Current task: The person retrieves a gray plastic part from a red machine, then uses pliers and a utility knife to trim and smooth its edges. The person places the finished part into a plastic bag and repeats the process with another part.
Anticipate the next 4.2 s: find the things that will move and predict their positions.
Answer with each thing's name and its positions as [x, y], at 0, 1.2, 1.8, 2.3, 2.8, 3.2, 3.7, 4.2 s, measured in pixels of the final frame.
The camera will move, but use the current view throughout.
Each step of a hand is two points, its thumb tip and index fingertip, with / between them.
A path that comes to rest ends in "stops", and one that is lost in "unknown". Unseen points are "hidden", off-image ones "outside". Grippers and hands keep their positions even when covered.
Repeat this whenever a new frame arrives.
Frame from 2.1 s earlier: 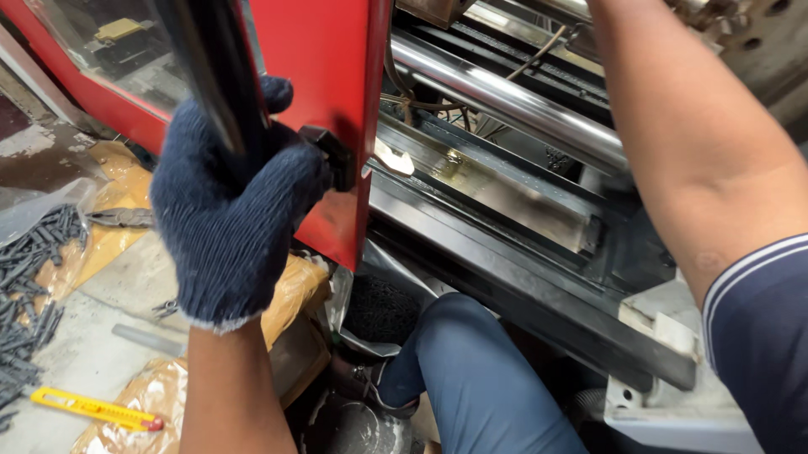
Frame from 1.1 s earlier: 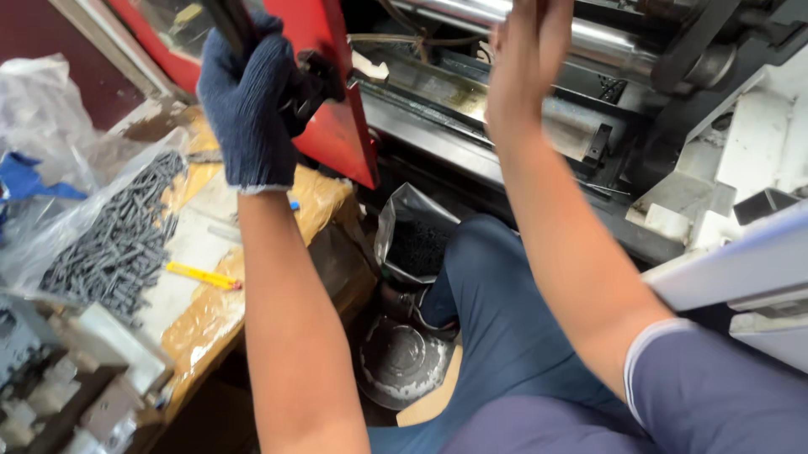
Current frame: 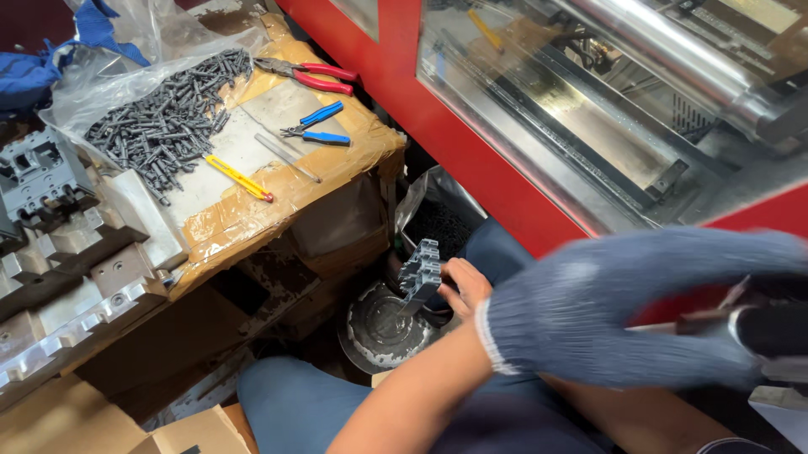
red sliding machine door with window: [593, 139] [585, 172] stops
gray molded plastic housing: [422, 274] [346, 317] [341, 327] [356, 322] [368, 320] [340, 327] [419, 343] [344, 317]
blue-handled cutting pliers: [316, 127] [334, 135] [394, 324] [373, 338] [393, 339] [395, 330] [400, 269] [394, 316]
left hand: [648, 313]/[636, 210] [348, 313]/[338, 289] [301, 323]/[328, 289] [309, 318]/[346, 287] [368, 327]/[356, 286] [288, 321]/[321, 289] [397, 319]/[420, 306] [343, 329]/[354, 286]
right hand: [437, 288]/[439, 275] [339, 152]/[346, 124] [394, 351]/[384, 317] [398, 354]/[392, 314] [404, 351]/[404, 325] [395, 345]/[392, 319] [416, 284]/[408, 272] [403, 323]/[396, 300]

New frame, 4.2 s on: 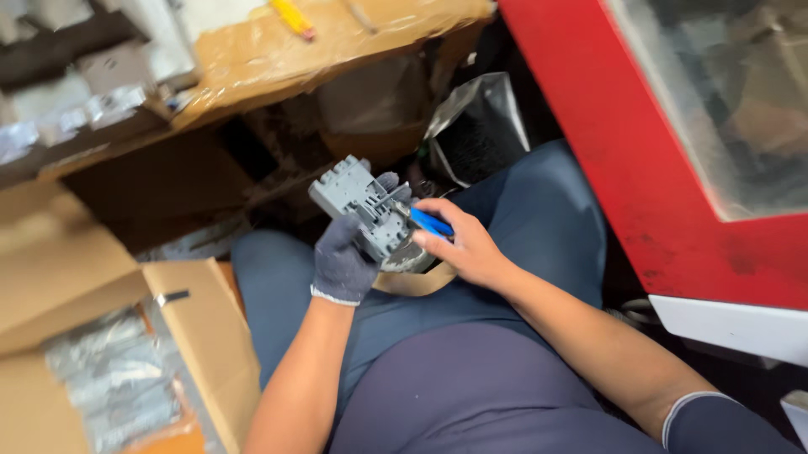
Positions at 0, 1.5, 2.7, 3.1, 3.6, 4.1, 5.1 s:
gray molded plastic housing: [362, 208] [386, 225] [381, 217] [373, 204] [304, 23] [317, 1] [310, 1]
blue-handled cutting pliers: [425, 219] [427, 254] hidden outside stops
flat metal file: [359, 14] [359, 14] [359, 14] outside [432, 81] [370, 79] [365, 87]
left hand: [360, 220]/[379, 179] [394, 243]/[386, 178] [384, 207]/[371, 166] [374, 199]/[369, 166] [307, 39]/outside [322, 34]/outside [313, 30]/outside
right hand: [423, 232]/[420, 206] [423, 269]/[412, 243] unknown

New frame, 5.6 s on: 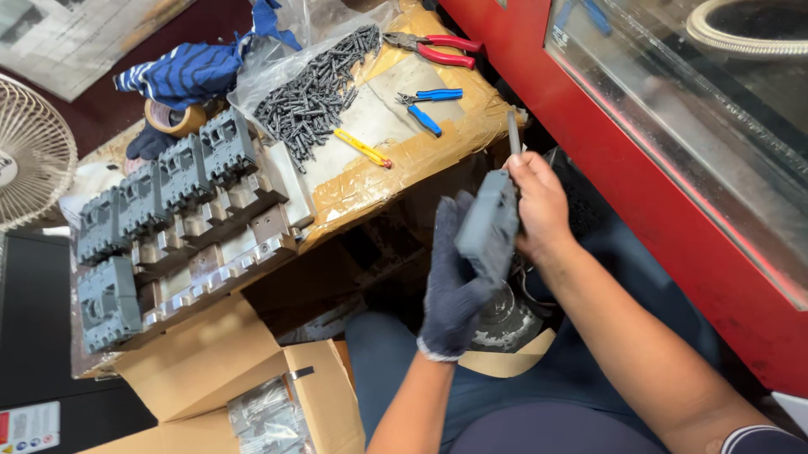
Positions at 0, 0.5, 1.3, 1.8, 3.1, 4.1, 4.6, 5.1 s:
gray molded plastic housing: [490, 227] [403, 181] [389, 153] [384, 150] [425, 243] [461, 299] [464, 297] [457, 296]
flat metal file: [514, 139] [524, 134] [419, 193] [410, 182] [487, 201] [440, 136] hidden hidden
yellow utility knife: [362, 148] [362, 148] [362, 148] [362, 148] [362, 148] [345, 146] [339, 126] [416, 202]
left hand: [489, 277]/[446, 197] [427, 194]/[413, 160] [400, 170]/[390, 130] [396, 167]/[383, 127] [397, 242]/[402, 221] [454, 277]/[456, 272] [454, 272]/[461, 268] [445, 270]/[449, 266]
right hand: [513, 156]/[505, 169] [518, 166]/[512, 175] [427, 200]/[428, 218] [408, 186]/[409, 202] [499, 218]/[494, 227] [370, 144]/[364, 125] [355, 122]/[359, 116] unknown

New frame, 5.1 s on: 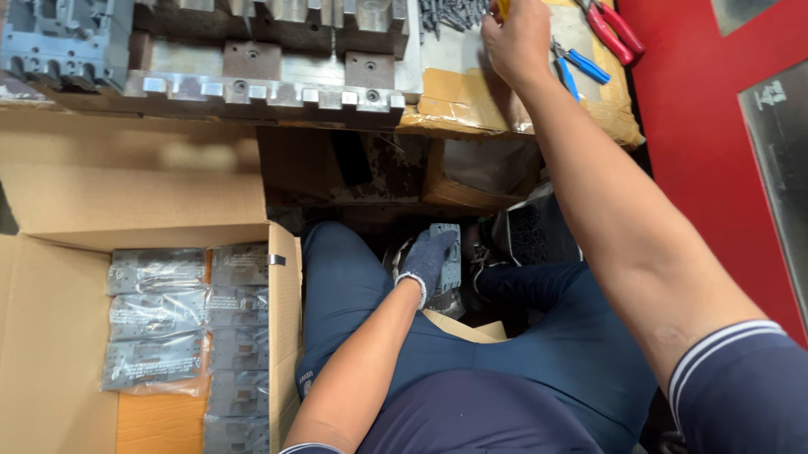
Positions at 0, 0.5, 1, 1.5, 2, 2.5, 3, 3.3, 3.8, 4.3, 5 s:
gray molded plastic housing: [444, 259] [484, 283] [487, 296] [484, 299] [478, 294] [475, 299] [477, 302] [474, 308] [475, 311] [480, 312] [482, 300]
yellow utility knife: [519, 146] [540, 264] [529, 279] [524, 279] [510, 288] [498, 297] [502, 296] [500, 303] [499, 303] [506, 305] [539, 273]
left hand: [454, 229]/[446, 227] [485, 276]/[494, 258] [493, 292]/[499, 276] [495, 302]/[498, 284] [494, 303]/[496, 283] [491, 312]/[495, 284] [492, 311]/[495, 274] [491, 314]/[496, 287] [489, 319]/[496, 302] [492, 317]/[498, 302] [493, 289]/[500, 269]

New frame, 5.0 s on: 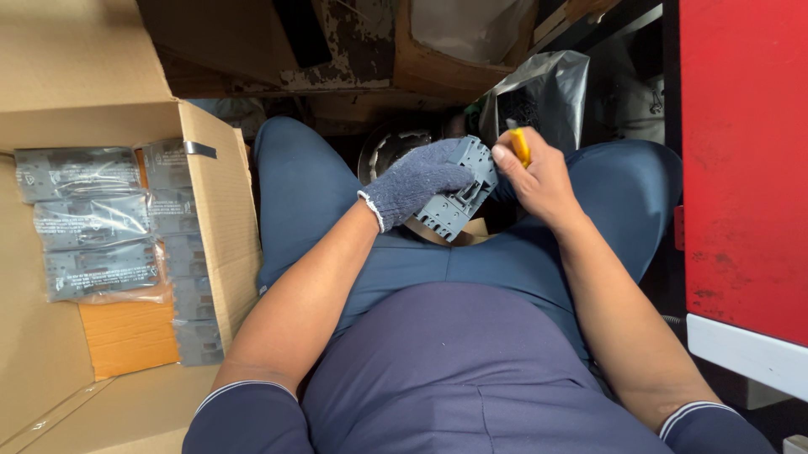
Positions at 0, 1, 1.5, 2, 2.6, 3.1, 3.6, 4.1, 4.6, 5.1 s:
gray molded plastic housing: [457, 189] [436, 147] [413, 136] [409, 135] [409, 134] [409, 134] [409, 133] [410, 132] [410, 133] [398, 123]
yellow utility knife: [519, 145] [478, 203] [444, 197] [447, 184] [443, 182] [443, 184] [442, 183] [437, 185] [432, 185] [393, 230]
left hand: [468, 174]/[479, 153] [411, 106]/[445, 114] [395, 104]/[414, 94] [392, 101]/[411, 92] [390, 102]/[413, 93] [383, 98]/[411, 90] [382, 95]/[414, 91] [383, 95]/[410, 87] [386, 95]/[415, 88] [376, 92]/[400, 83]
right hand: [498, 146]/[504, 147] [456, 194]/[471, 180] [453, 191]/[455, 192] [451, 191]/[448, 187] [447, 188]/[446, 180] [444, 190]/[443, 181] [443, 188]/[442, 179] [440, 191]/[438, 180] [434, 192]/[432, 184] [407, 236]/[407, 230]

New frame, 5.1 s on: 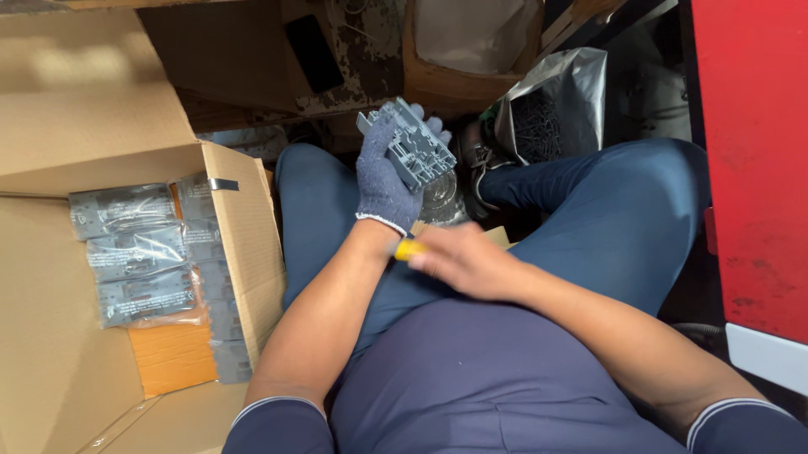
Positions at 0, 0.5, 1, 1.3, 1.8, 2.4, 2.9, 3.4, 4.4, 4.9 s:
gray molded plastic housing: [408, 144] [403, 143] [398, 141] [394, 143] [385, 147] [376, 149] [382, 149] [380, 149] [415, 153] [435, 160]
yellow utility knife: [408, 250] [434, 216] [426, 214] [418, 212] [444, 176] [435, 192] [439, 181] [436, 193] [481, 177] [442, 191]
left hand: [384, 116]/[408, 105] [387, 132]/[405, 94] [381, 132]/[397, 93] [373, 130]/[390, 94] [341, 117]/[381, 98] [332, 122]/[374, 101] [338, 122]/[380, 102] [337, 123]/[376, 99] [384, 146]/[409, 89] [420, 165]/[425, 98]
right hand: [421, 255]/[421, 249] [429, 227]/[433, 217] [425, 230]/[432, 221] [421, 228]/[433, 222] [447, 192]/[451, 169] [440, 201]/[444, 194] [444, 192]/[445, 177] [439, 200]/[450, 200] [470, 197]/[465, 176] [446, 209]/[466, 219]

